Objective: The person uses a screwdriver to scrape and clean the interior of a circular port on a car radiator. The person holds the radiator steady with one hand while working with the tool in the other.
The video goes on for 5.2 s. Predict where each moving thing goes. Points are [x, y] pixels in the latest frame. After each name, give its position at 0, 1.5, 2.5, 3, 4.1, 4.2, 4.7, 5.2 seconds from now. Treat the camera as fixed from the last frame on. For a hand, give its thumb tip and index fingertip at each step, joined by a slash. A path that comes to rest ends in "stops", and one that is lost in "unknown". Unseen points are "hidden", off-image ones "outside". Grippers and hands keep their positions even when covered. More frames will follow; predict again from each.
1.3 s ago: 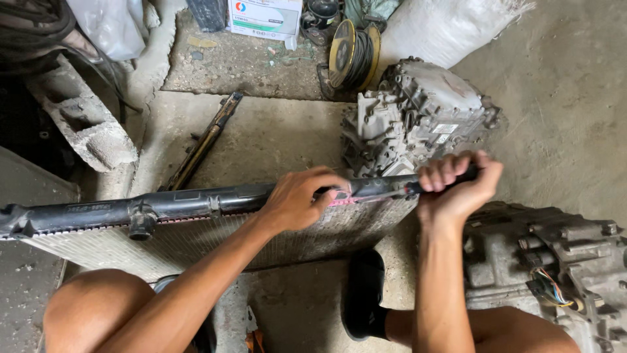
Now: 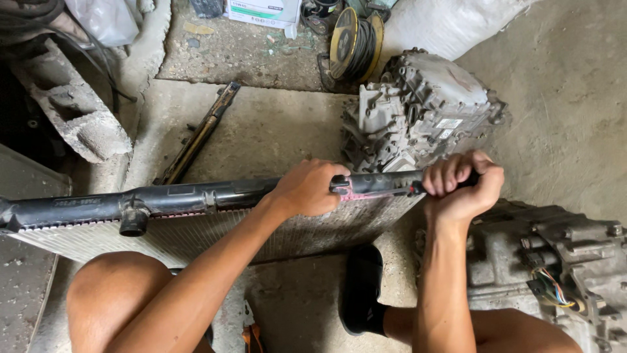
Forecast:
black-handled screwdriver: [415, 187] [367, 185] [357, 165] [378, 189] [298, 221] [316, 213] [339, 181] [346, 171]
left hand: [330, 199]/[345, 186] [350, 200]/[350, 179] [349, 201]/[348, 184] [358, 197]/[347, 184] [317, 198]/[340, 187] [316, 200]/[333, 190] [344, 200]/[349, 186] [347, 199]/[348, 179]
right hand: [485, 158]/[465, 179] [407, 167]/[382, 187] [391, 109]/[373, 140] [438, 160]/[412, 183] [280, 210]/[295, 218] [294, 196]/[305, 202] [362, 140]/[346, 174] [371, 111]/[362, 144]

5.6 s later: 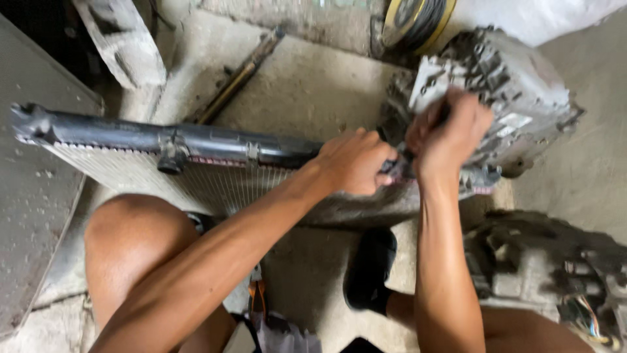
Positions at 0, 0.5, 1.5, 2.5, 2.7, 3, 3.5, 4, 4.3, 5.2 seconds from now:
black-handled screwdriver: [413, 148] [431, 182] [357, 201] [403, 150] [405, 149] [406, 148] [409, 145] [438, 155] [429, 177] [422, 178]
left hand: [387, 183]/[395, 159] [406, 169]/[389, 163] [354, 182]/[380, 157] [387, 181]/[396, 147] [389, 181]/[400, 147] [386, 179]/[394, 148] [388, 174]/[393, 142] [397, 176]/[390, 148] [403, 183]/[387, 150] [398, 186]/[387, 149]
right hand: [464, 87]/[441, 125] [525, 175]/[472, 192] [345, 181]/[350, 193] [441, 101]/[414, 136] [451, 98]/[420, 131] [455, 90]/[423, 125] [458, 82]/[427, 117] [510, 108]/[479, 139] [509, 154]/[466, 174] [493, 166]/[455, 187]

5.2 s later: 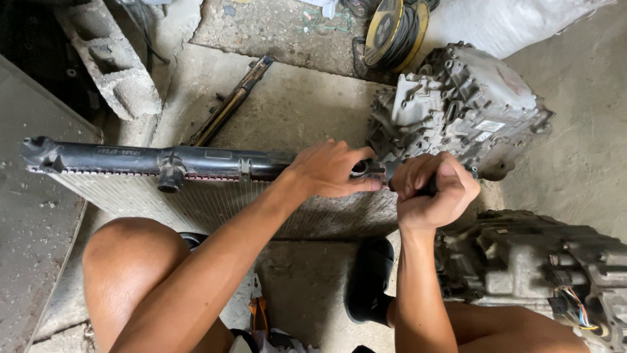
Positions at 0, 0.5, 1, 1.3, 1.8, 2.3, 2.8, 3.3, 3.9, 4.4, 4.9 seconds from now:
black-handled screwdriver: [396, 182] [398, 181] [392, 158] [386, 161] [403, 179] [391, 168] [396, 157] [392, 146] [388, 142] [391, 149] [393, 163]
car radiator: [244, 189] [243, 190] [242, 191] [243, 192] [239, 185] [240, 182] [240, 185] [239, 181] stops
left hand: [380, 192]/[369, 160] [383, 196]/[359, 163] [379, 180]/[359, 161] [378, 183]/[356, 159] [343, 186]/[338, 153] [332, 183]/[325, 170] [334, 185]/[330, 161] [326, 181]/[329, 160] [324, 180]/[326, 159] [323, 178]/[325, 161] [328, 181]/[328, 158]
right hand: [453, 167]/[426, 188] [454, 163]/[424, 185] [440, 110]/[423, 137] [423, 106]/[407, 138] [485, 187]/[437, 160] [459, 152]/[420, 172] [460, 114]/[432, 140] [452, 90]/[426, 119] [448, 83]/[419, 112] [454, 99]/[426, 135] [466, 143]/[432, 165]

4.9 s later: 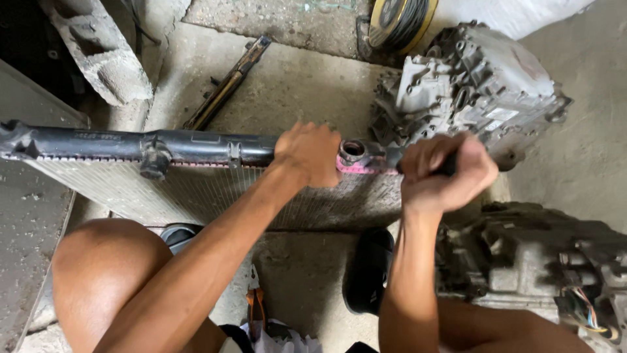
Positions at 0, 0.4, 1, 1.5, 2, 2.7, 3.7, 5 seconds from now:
black-handled screwdriver: [404, 167] [415, 172] [408, 172] [402, 165] [396, 167] [396, 138] [389, 140] [423, 172]
right hand: [488, 147]/[447, 169] [514, 152]/[460, 179] [491, 157]/[447, 177] [480, 147]/[441, 167] [464, 146]/[429, 167] [449, 85]/[421, 119] [444, 79]/[423, 113] [497, 141]/[468, 162]

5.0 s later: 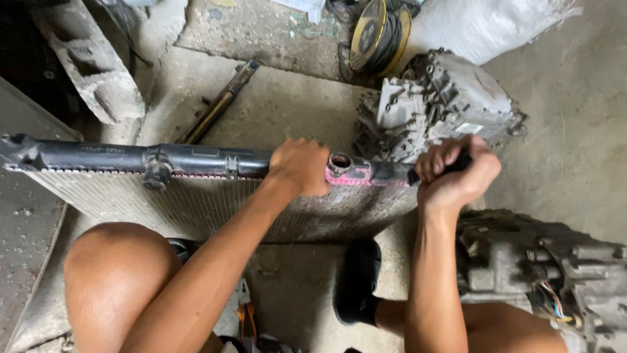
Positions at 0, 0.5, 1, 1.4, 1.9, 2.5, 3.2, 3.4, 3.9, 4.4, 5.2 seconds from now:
black-handled screwdriver: [413, 175] [406, 174] [399, 177] [402, 180] [403, 184] [412, 184] [396, 149] [394, 149] [394, 143] [417, 165] [401, 162]
right hand: [478, 143]/[454, 163] [469, 150]/[443, 174] [444, 155]/[427, 181] [461, 162]/[438, 188] [464, 180]/[435, 195] [425, 163]/[420, 187] [406, 102]/[404, 124] [406, 98]/[402, 117] [403, 90]/[399, 113] [460, 124]/[459, 150] [432, 115]/[421, 130]

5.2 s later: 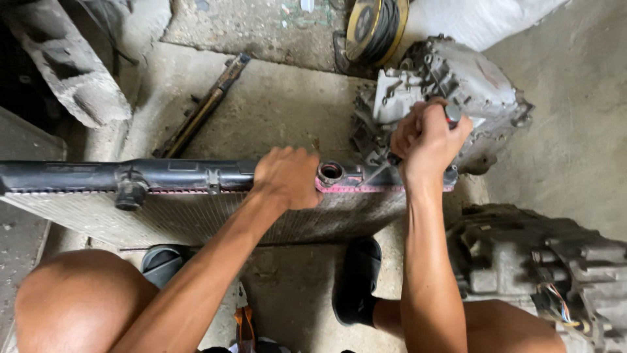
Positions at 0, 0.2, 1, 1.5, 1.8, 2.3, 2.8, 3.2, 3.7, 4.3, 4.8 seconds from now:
black-handled screwdriver: [396, 157] [391, 153] [388, 146] [391, 155] [390, 148] [394, 152] [398, 176] [400, 158] [394, 153] [403, 175] [399, 167]
right hand: [429, 105]/[417, 122] [420, 96]/[409, 112] [409, 81]/[402, 105] [411, 97]/[402, 117] [407, 80]/[402, 107] [419, 87]/[411, 101] [433, 139]/[431, 169] [442, 106]/[431, 126] [429, 92]/[425, 113] [449, 135]/[448, 156] [440, 116]/[432, 141]

